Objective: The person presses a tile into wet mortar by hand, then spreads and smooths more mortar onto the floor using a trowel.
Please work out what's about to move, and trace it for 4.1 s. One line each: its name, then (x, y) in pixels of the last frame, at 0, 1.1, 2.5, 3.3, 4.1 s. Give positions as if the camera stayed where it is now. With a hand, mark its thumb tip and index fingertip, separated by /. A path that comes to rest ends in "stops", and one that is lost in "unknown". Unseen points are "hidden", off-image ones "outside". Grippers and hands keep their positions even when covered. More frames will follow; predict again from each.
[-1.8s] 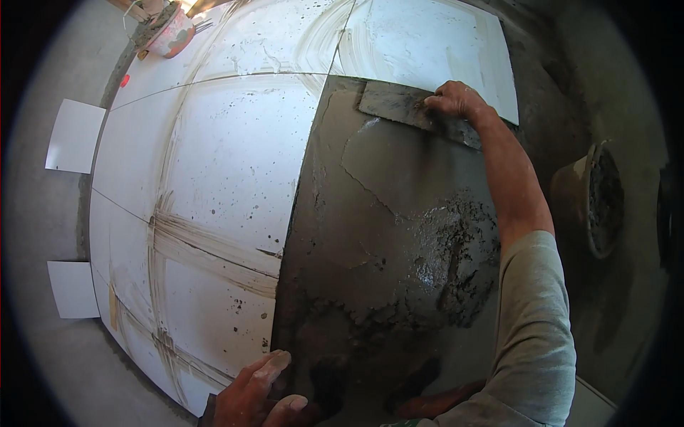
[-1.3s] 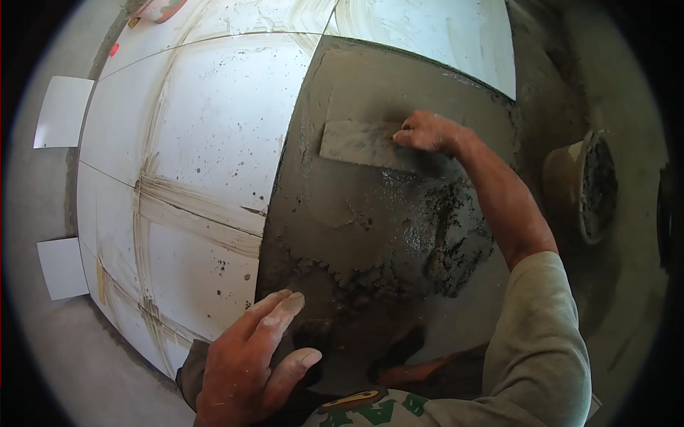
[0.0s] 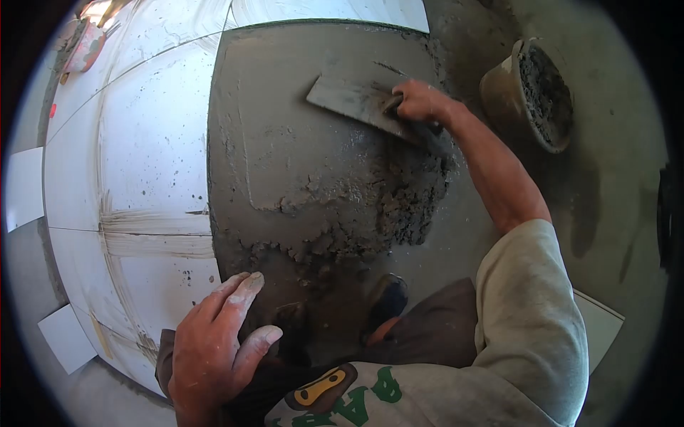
rectangular steel trowel: (378, 111) (393, 168) (426, 99) (354, 199) (339, 199)
left hand: (275, 332)/(251, 283) (278, 299)/(266, 255) (291, 324)/(275, 284) (272, 301)/(261, 259) (270, 349)/(253, 299)
right hand: (405, 109)/(398, 104) (399, 183)/(418, 176) (432, 97)/(449, 92) (365, 201)/(382, 194) (338, 205)/(358, 208)

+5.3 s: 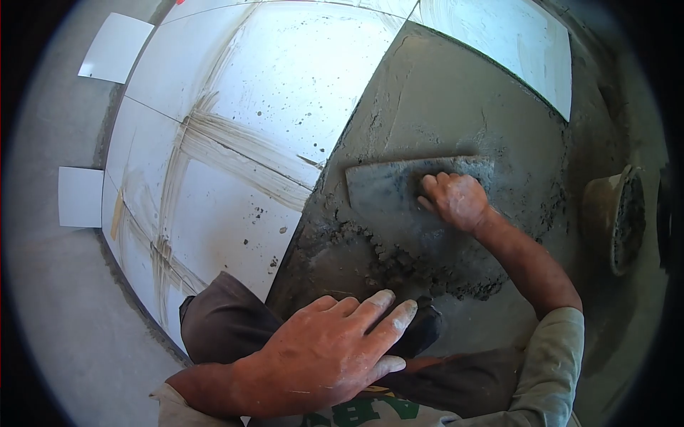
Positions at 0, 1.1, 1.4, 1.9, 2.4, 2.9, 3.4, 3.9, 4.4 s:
rectangular steel trowel: (419, 184) (403, 150) (389, 178) (382, 212) (448, 125) (432, 149) (463, 87) (533, 150) (547, 173)
left hand: (394, 367)/(411, 308) (404, 362)/(421, 307) (399, 367)/(416, 311) (400, 367)/(417, 316) (400, 365)/(413, 311) (404, 361)/(412, 305) (401, 344)/(407, 294) (403, 340)/(410, 292) (389, 346)/(397, 299)
right hand: (424, 200)/(437, 189) (414, 151)/(429, 152) (398, 183)/(415, 182) (384, 224)/(396, 216) (446, 129)/(462, 130) (428, 158)/(443, 155) (462, 83)/(471, 90) (541, 143)/(542, 150) (554, 163)/(553, 174)

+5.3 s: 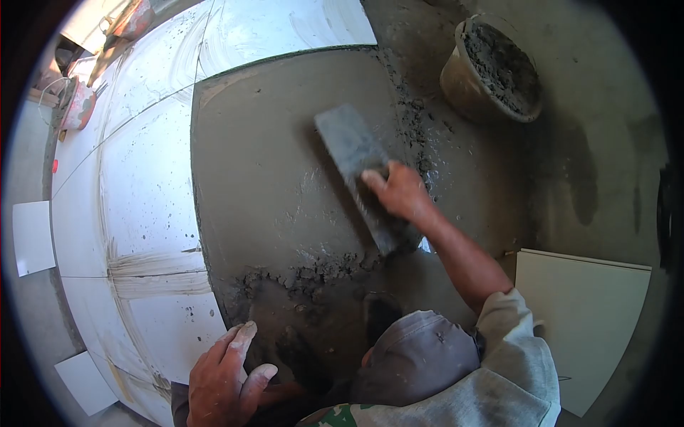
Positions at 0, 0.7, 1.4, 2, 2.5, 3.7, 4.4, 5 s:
rectangular steel trowel: (367, 177) (311, 262) (387, 196) (393, 185) (294, 248) (281, 245) (282, 218) (257, 121)
left hand: (263, 369)/(248, 329) (268, 366)/(253, 333) (271, 365)/(252, 332) (268, 351)/(251, 313) (262, 349)/(244, 304) (193, 329)/(177, 290) (190, 358)/(180, 321) (199, 350)/(189, 314)
right hand: (364, 173)/(385, 170) (314, 265)/(333, 256) (386, 197)/(406, 203) (391, 183)/(408, 190) (295, 257)/(317, 249) (287, 252)/(303, 240) (293, 226)/(300, 210) (260, 123)/(273, 112)

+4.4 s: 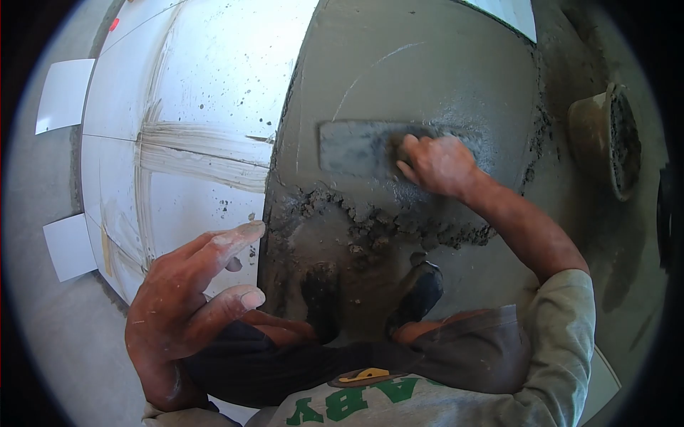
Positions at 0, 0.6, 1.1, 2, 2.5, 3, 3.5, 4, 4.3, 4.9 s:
rectangular steel trowel: (395, 151) (411, 40) (511, 91) (369, 99) (348, 144) (340, 185) (357, 99) (377, 43) (381, 18) (406, 13)
left hand: (253, 301)/(247, 236) (282, 298)/(271, 233) (266, 297)/(258, 231) (272, 274)/(269, 211) (275, 287)/(270, 222) (265, 292)/(261, 233) (269, 312)/(262, 245) (258, 292)/(259, 233) (270, 281)/(261, 224) (281, 273)/(277, 219)
right hand: (404, 165)/(419, 152) (416, 43)/(431, 41) (514, 71)/(522, 91) (374, 90)/(392, 85) (359, 150)/(374, 143) (350, 195)/(361, 185) (363, 108)/(380, 101) (386, 46)/(395, 44) (389, 19)/(400, 22) (407, 12)/(418, 21)

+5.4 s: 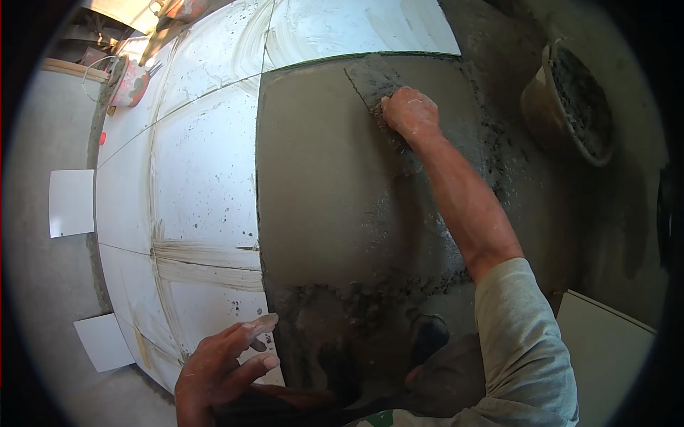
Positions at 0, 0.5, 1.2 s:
rectangular steel trowel: (386, 105) (456, 118) (441, 272)
left hand: (271, 364)/(266, 326) (276, 374)/(273, 335) (268, 402)/(259, 358)
right hand: (394, 103)/(399, 107) (458, 109)/(467, 116) (456, 287)/(470, 272)

